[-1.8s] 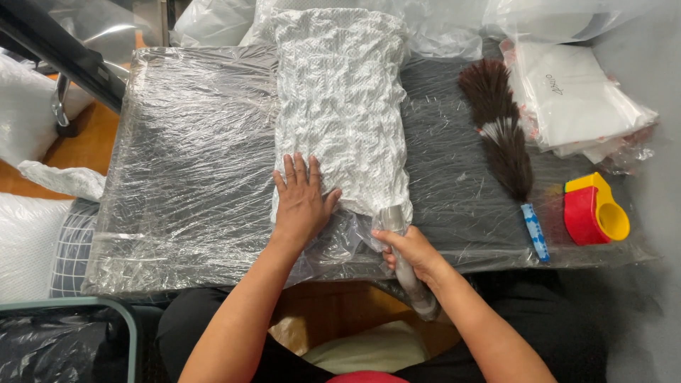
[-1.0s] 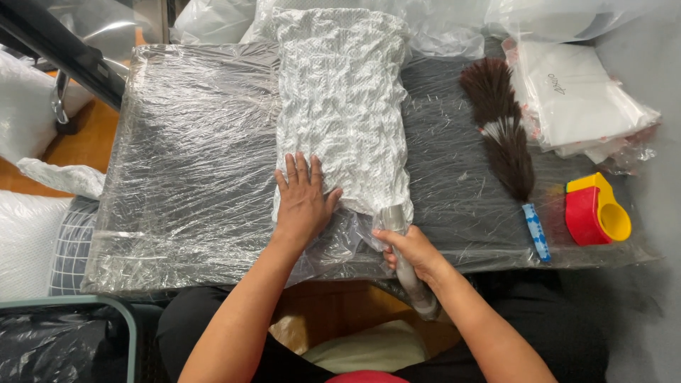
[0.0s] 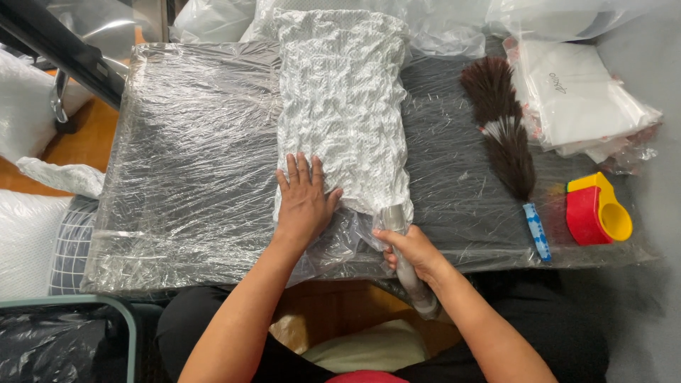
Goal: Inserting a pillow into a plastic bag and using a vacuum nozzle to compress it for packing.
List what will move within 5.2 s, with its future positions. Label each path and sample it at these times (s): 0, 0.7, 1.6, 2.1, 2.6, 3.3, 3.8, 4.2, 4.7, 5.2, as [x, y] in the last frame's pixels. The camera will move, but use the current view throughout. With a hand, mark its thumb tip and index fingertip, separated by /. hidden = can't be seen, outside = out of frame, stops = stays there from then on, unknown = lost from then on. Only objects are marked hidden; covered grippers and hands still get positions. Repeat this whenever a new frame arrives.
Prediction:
white pillow in clear plastic bag: [342, 126] [342, 126] [343, 128] [342, 128] [342, 128] [344, 130] [350, 145] [349, 148] [350, 155] [364, 149]
grey vacuum nozzle with hose: [405, 266] [406, 266] [406, 266] [406, 266] [406, 266] [407, 268] [412, 288] [410, 290] [406, 292] [404, 271]
right hand: [378, 233]/[386, 242] [377, 234]/[386, 242] [376, 234]/[385, 243] [378, 234]/[386, 242] [378, 235]/[386, 242] [378, 235]/[387, 243] [381, 253]/[390, 265] [380, 256]/[389, 266] [380, 262]/[383, 269] [381, 260]/[381, 265]

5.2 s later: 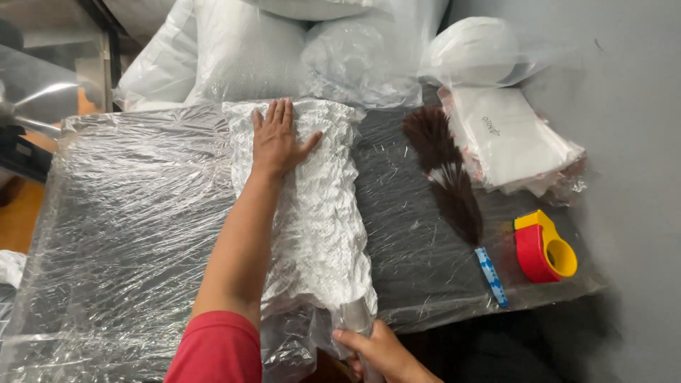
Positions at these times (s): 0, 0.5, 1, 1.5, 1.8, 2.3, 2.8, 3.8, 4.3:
white pillow in clear plastic bag: [309, 215] [304, 219] [305, 210] [306, 212] [300, 213] [294, 224] [293, 229] [295, 235] [297, 234]
grey vacuum nozzle with hose: [365, 346] [367, 348] [366, 346] [368, 346] [372, 349] [375, 363] [380, 368] stops
left hand: [322, 133]/[287, 100] [322, 124]/[292, 120] [345, 127]/[320, 128] [341, 123]/[297, 99] [308, 122]/[271, 128] [245, 208]/[204, 208] [263, 268]/[254, 282] [327, 306]/[290, 259] [327, 305]/[291, 257]
right hand: [339, 338]/[341, 342] [342, 340]/[342, 341] [343, 340]/[345, 343] [344, 338]/[346, 341] [345, 339]/[346, 343] [342, 338]/[346, 344] [343, 333]/[356, 339] [345, 343]/[359, 348] [346, 341]/[357, 346]

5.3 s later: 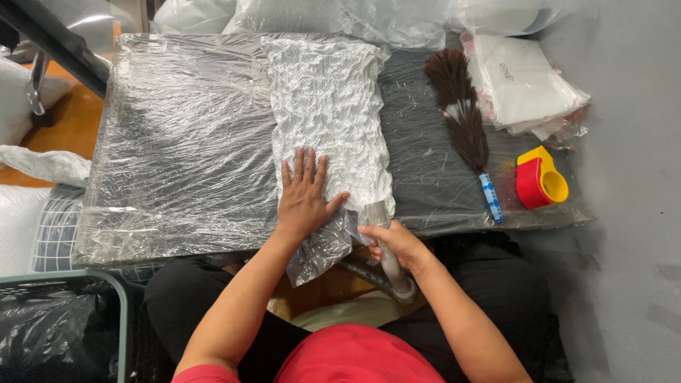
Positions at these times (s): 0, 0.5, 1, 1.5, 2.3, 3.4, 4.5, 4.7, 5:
grey vacuum nozzle with hose: [386, 252] [387, 253] [387, 251] [384, 251] [387, 254] [373, 251] [369, 253] [370, 258] [378, 257]
left hand: [350, 194]/[323, 157] [350, 194]/[324, 158] [349, 193]/[323, 158] [386, 168]/[359, 132] [378, 161]/[356, 130] [375, 235]/[373, 243] [380, 253]/[366, 246] [384, 262]/[368, 249] [387, 269]/[381, 264]
right hand: [362, 228]/[370, 235] [361, 228]/[370, 235] [362, 229]/[371, 235] [360, 228]/[368, 235] [361, 231]/[369, 235] [365, 214]/[358, 223] [355, 194]/[356, 197] [357, 185]/[374, 194] [361, 182]/[379, 188]

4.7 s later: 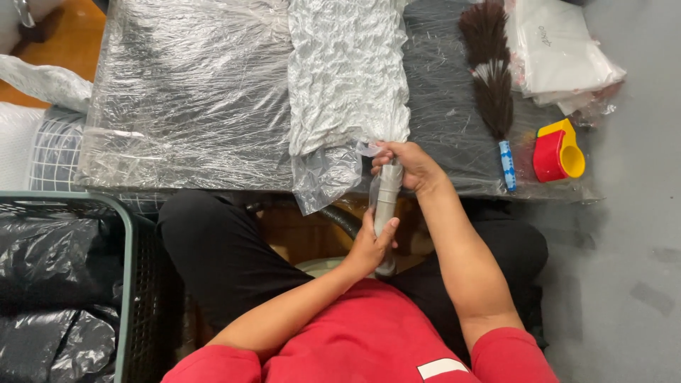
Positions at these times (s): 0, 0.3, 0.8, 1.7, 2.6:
grey vacuum nozzle with hose: [383, 215] [389, 216] [404, 242] [321, 168] [338, 234]
left hand: [397, 220]/[378, 208] [397, 228]/[389, 224] [413, 256]/[401, 249] [312, 141]/[323, 149] [327, 224]/[335, 234]
right hand: [379, 141]/[395, 151] [383, 139]/[400, 146] [394, 138]/[407, 142] [409, 171]/[425, 124] [412, 147]/[426, 125]

